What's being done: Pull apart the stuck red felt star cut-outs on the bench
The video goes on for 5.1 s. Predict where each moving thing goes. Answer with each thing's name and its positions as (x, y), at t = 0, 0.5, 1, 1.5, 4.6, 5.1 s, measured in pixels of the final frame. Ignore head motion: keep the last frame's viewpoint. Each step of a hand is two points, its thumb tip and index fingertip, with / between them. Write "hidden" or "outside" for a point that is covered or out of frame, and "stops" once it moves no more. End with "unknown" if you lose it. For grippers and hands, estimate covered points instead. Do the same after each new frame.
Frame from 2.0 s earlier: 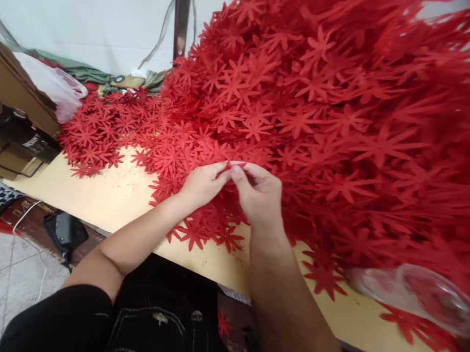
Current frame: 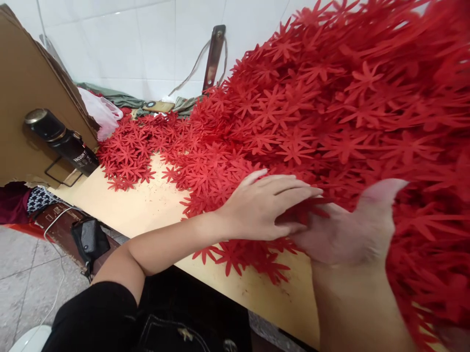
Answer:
stack of red felt star cut-outs: (305, 213) (310, 199) (293, 195) (278, 192) hidden hidden
left hand: (299, 226)/(324, 198) (273, 165)/(288, 164) (270, 171)/(311, 160) (277, 162)/(294, 147) unknown
right hand: (382, 176)/(291, 191) (361, 161)/(295, 194) (285, 166)/(271, 152) (317, 182)/(276, 147) (363, 195)/(280, 152) unknown

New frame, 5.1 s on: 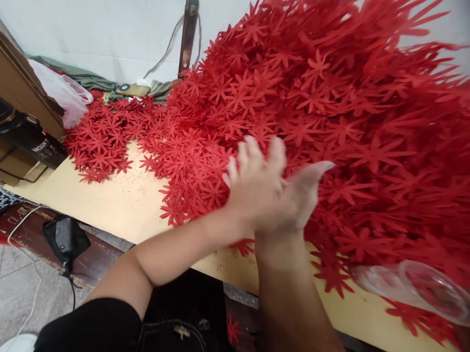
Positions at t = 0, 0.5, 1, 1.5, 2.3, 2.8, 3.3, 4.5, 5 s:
stack of red felt star cut-outs: hidden hidden (252, 187) (230, 162) (220, 165) (222, 166) (222, 173) (217, 168) (218, 169)

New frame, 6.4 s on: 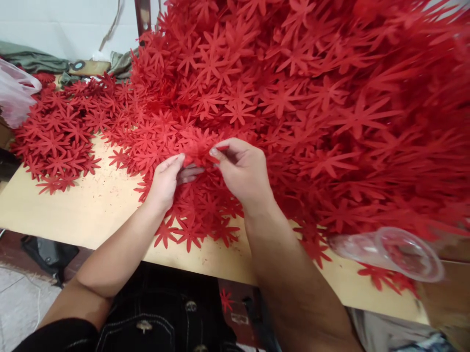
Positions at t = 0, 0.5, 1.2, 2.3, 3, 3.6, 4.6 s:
stack of red felt star cut-outs: (197, 155) (181, 159) (193, 150) (181, 156) (191, 151) (191, 154) (181, 154)
red felt star cut-out: hidden hidden hidden hidden hidden (218, 150) (228, 148)
left hand: (186, 156)/(192, 159) (169, 151)/(172, 152) (190, 151)/(183, 151) (177, 148)/(170, 158) (190, 150)/(179, 145) (186, 159)/(192, 153) (187, 154)/(184, 148)
right hand: (209, 153)/(207, 157) (201, 160)/(195, 162) (198, 148)/(214, 150) (195, 157)/(200, 156) (203, 151)/(210, 155) (203, 155)/(215, 133) (223, 143)/(225, 154)

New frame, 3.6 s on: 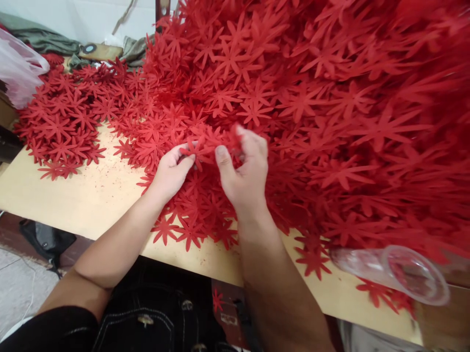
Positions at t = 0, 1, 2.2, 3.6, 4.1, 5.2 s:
stack of red felt star cut-outs: (200, 151) (189, 149) (179, 139) (186, 148) (209, 150) (180, 137)
red felt star cut-out: (229, 148) (240, 147) hidden hidden hidden hidden
red felt star cut-out: hidden hidden (224, 144) (256, 142) hidden hidden
left hand: (194, 155)/(201, 149) (196, 150)/(193, 143) (182, 134)/(174, 147) (190, 143)/(183, 144) (214, 159)/(209, 145) (179, 131)/(173, 143)
right hand: (214, 153)/(228, 130) (237, 141)/(236, 153) (226, 149)/(232, 145) (242, 141)/(250, 147) (216, 148)/(217, 169) (223, 153)/(224, 161)

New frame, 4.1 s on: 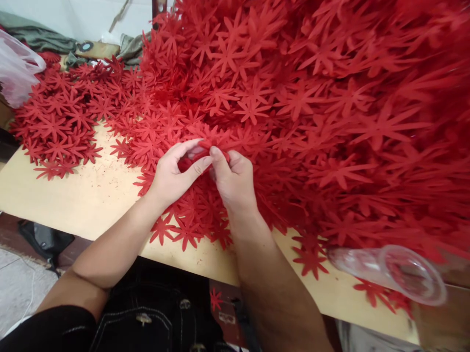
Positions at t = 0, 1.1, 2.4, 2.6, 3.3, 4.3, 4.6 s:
stack of red felt star cut-outs: (205, 150) (175, 137) (186, 145) (188, 143) (207, 157) (199, 155) (212, 146)
left hand: (209, 159)/(204, 144) (174, 131)/(169, 142) (181, 136)/(179, 142) (180, 135)/(183, 142) (211, 166)/(207, 151) (198, 146)/(181, 163) (209, 156)/(200, 151)
right hand: (211, 147)/(213, 169) (218, 153)/(220, 160) (229, 145)/(240, 139) (233, 142)/(239, 142) (214, 152)/(218, 155) (194, 162)/(197, 157) (224, 146)/(227, 148)

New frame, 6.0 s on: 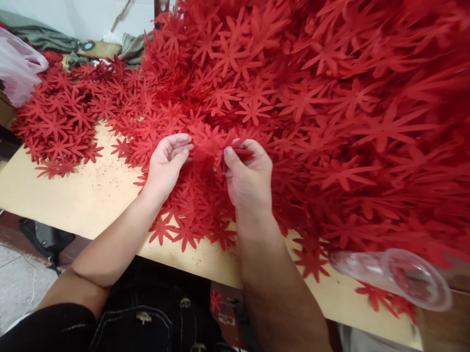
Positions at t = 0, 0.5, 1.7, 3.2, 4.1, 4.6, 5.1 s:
stack of red felt star cut-outs: (210, 149) (204, 148) (198, 144) (198, 163) (178, 157) (197, 159) (175, 147)
left hand: (189, 148)/(185, 141) (203, 152)/(195, 153) (196, 145)/(192, 151) (195, 174)/(203, 156) (174, 161)/(170, 152) (202, 163)/(194, 158) (167, 136)/(173, 141)
right hand: (228, 144)/(236, 149) (221, 148)/(215, 164) (212, 153)/(206, 148) (197, 160)/(212, 155) (223, 152)/(238, 148) (191, 161)/(204, 156) (220, 151)/(249, 120)

